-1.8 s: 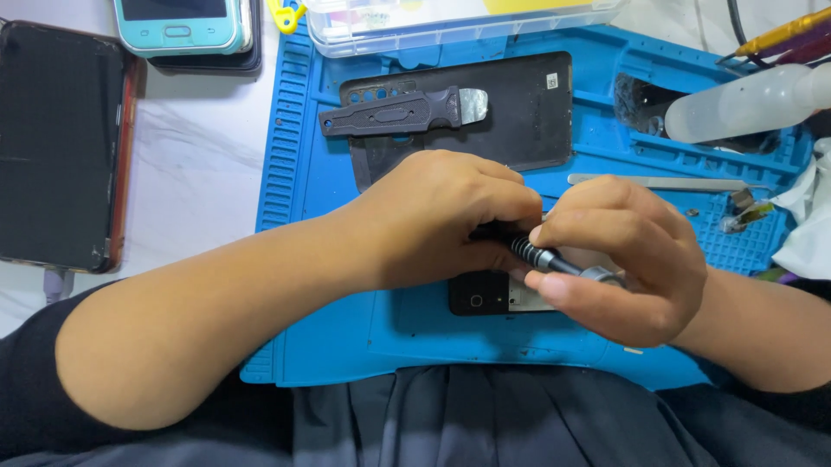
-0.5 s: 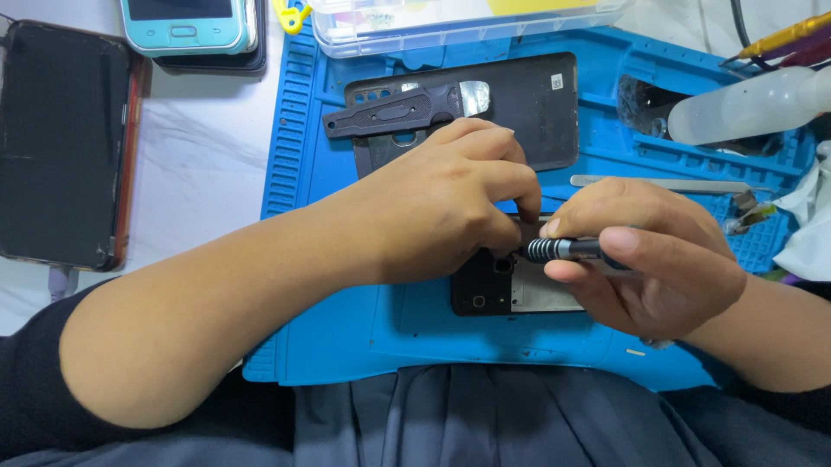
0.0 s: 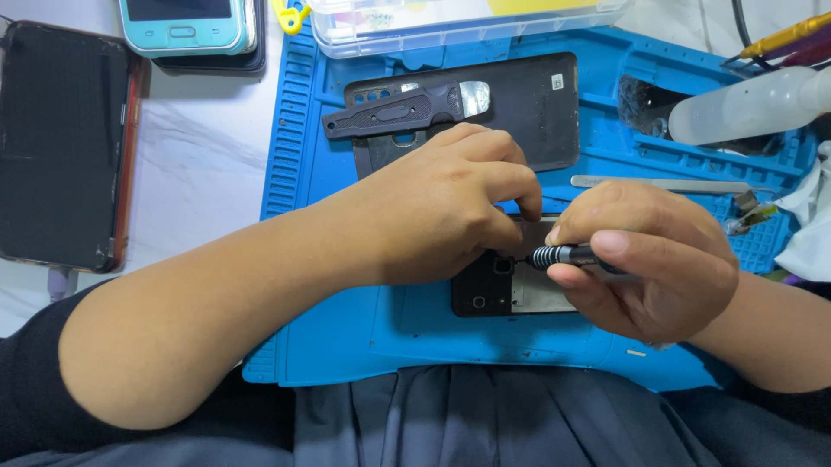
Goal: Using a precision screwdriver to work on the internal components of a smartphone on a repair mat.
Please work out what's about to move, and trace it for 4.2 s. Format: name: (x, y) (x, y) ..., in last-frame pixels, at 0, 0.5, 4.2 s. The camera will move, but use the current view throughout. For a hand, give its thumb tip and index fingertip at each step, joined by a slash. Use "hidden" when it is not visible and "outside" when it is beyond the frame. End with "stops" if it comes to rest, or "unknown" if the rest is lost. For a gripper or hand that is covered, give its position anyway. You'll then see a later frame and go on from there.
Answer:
black and grey precision screwdriver: (578, 256) (576, 259) (632, 305)
left hand: (508, 234)/(525, 251) (510, 238)/(522, 250) (544, 180)/(566, 200)
right hand: (560, 273)/(596, 235) (554, 278)/(590, 246) (582, 322)/(569, 273)

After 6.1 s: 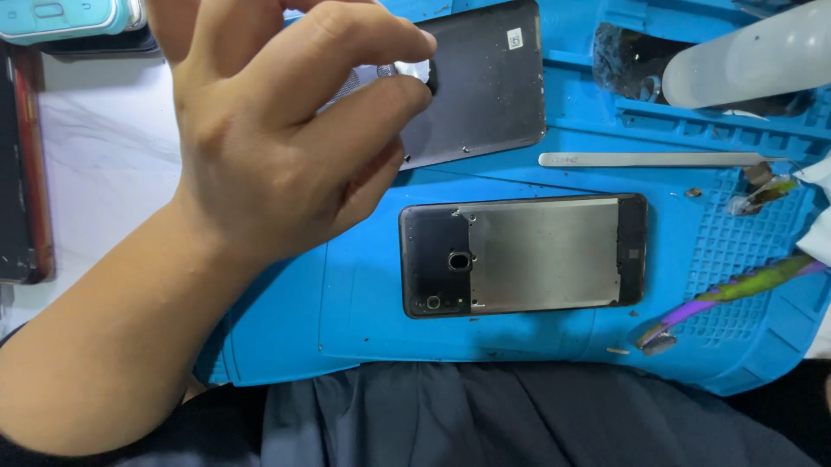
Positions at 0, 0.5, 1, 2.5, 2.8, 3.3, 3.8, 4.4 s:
black and grey precision screwdriver: hidden hidden hidden (471, 267) (475, 264) (429, 250) (439, 254) (376, 299)
left hand: (363, 72)/(402, 105) (461, 96)/(488, 122) (392, 188)/(401, 156) (388, 205)/(399, 139) (388, 203)/(402, 136) (388, 201)/(402, 139) (390, 201)/(398, 138) (385, 211)/(379, 164)

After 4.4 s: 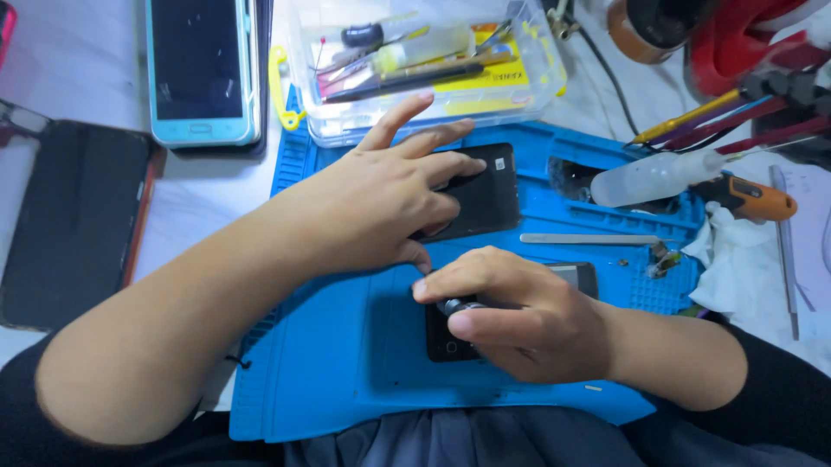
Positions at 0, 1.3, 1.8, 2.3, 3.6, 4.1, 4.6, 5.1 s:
black and grey precision screwdriver: (457, 307) hidden (502, 308) hidden (525, 238) (519, 265) (585, 274) (581, 270)
left hand: (420, 270)/(421, 235) (456, 246)/(447, 236) (455, 242)/(442, 236) (440, 249)/(442, 233) (446, 262)/(452, 253) (429, 292)/(442, 271) (464, 295)/(447, 287) (458, 287)/(452, 282)
right hand: (466, 333)/(452, 325) (483, 333)/(497, 334) (458, 348)/(473, 338) (474, 324)/(477, 320) (490, 272)/(566, 206) (491, 295)/(567, 234) (527, 296)/(655, 248) (533, 296)/(646, 248)

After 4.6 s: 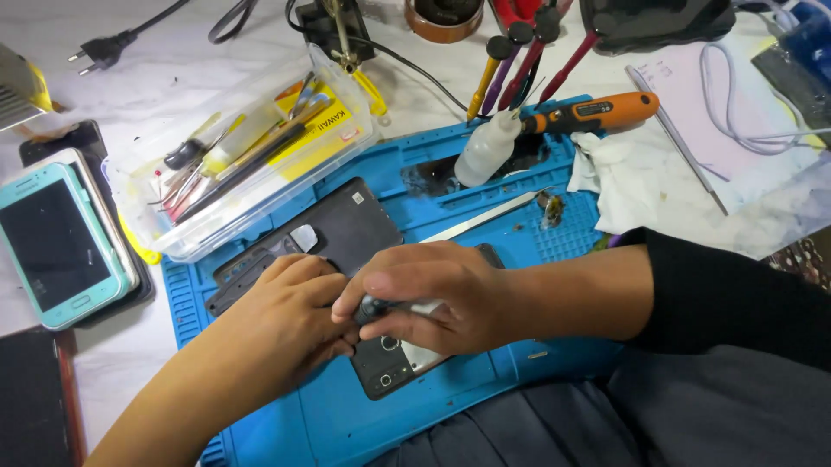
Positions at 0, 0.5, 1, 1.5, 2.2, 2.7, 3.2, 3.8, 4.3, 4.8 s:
black and grey precision screwdriver: (373, 309) (371, 305) (374, 298) (379, 274) (392, 273) (348, 329) (348, 309) (349, 329) (347, 333) (350, 337)
left hand: (361, 338)/(348, 336) (356, 332)/(349, 330) (342, 326)/(348, 321) (342, 313)/(316, 343) (328, 289)/(326, 309) (301, 259)/(306, 285) (321, 298)/(326, 312) (328, 305)/(323, 315) (325, 303)/(323, 317) (336, 313)/(327, 313)
right hand: (364, 336)/(373, 281) (370, 334)/(376, 280) (376, 324)/(381, 272) (388, 290)/(373, 264) (400, 286)/(375, 260) (363, 341)/(332, 318) (364, 325)/(329, 299) (369, 354)/(321, 318) (364, 353)/(321, 323) (366, 358)/(318, 329)

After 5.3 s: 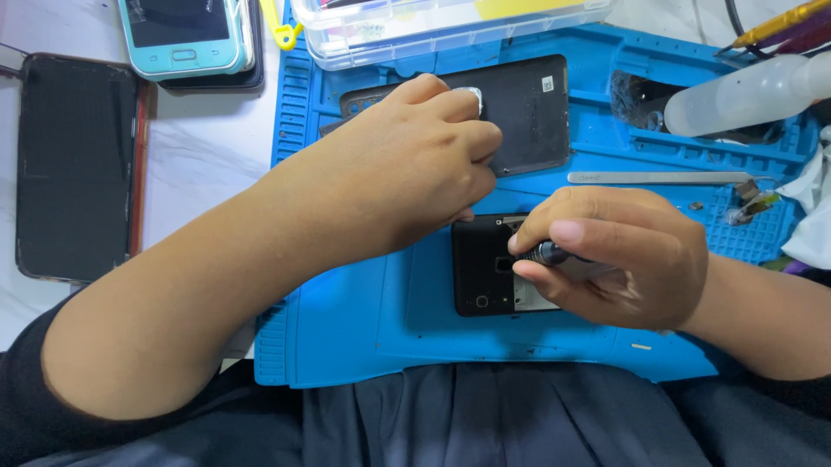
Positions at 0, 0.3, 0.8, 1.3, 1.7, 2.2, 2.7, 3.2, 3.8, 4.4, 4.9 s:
black and grey precision screwdriver: (551, 252) (554, 244) (542, 251) (540, 251) (541, 254) (534, 261) (528, 258) (537, 256) (548, 253) stops
left hand: (467, 212)/(453, 201) (467, 213)/(453, 200) (469, 213)/(453, 199) (469, 213)/(455, 198) (467, 213)/(457, 198) (468, 214)/(462, 194) (476, 225)/(471, 204) (481, 221)/(471, 201) stops
right hand: (524, 273)/(553, 223) (523, 261)/(551, 204) (532, 273)/(542, 221) (545, 268)/(546, 221) (536, 276)/(543, 227) (530, 277)/(538, 243) (525, 281)/(530, 240) (530, 283)/(532, 254) (531, 279)/(552, 244) (523, 286)/(547, 243) (517, 288)/(542, 261)

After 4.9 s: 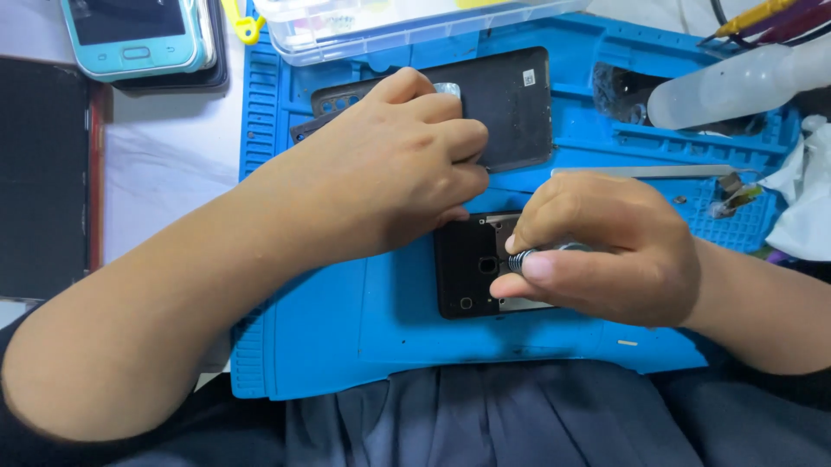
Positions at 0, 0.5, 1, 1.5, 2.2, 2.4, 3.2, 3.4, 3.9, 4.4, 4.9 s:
black and grey precision screwdriver: (532, 259) (531, 270) (555, 256) (543, 268) (558, 264) (550, 268) (614, 279) (592, 279) (597, 328) (584, 315) (583, 296)
left hand: (460, 216)/(451, 193) (458, 221)/(455, 198) (464, 208)/(448, 195) (469, 204)/(445, 197) (469, 200)/(440, 201) (470, 194)/(439, 200) (510, 261)/(495, 251) (525, 261)/(508, 261) (543, 258)/(541, 266) (538, 263)/(537, 253) (535, 276)/(572, 256)
right hand: (501, 289)/(525, 262) (529, 301)/(514, 298) (548, 286)/(528, 284) (527, 304)/(515, 297) (551, 291)/(525, 295) (530, 295)/(519, 300) (654, 324)/(548, 317) (564, 317)/(555, 323) (586, 351)/(580, 389) (577, 335)/(567, 369) (572, 303)/(569, 341)

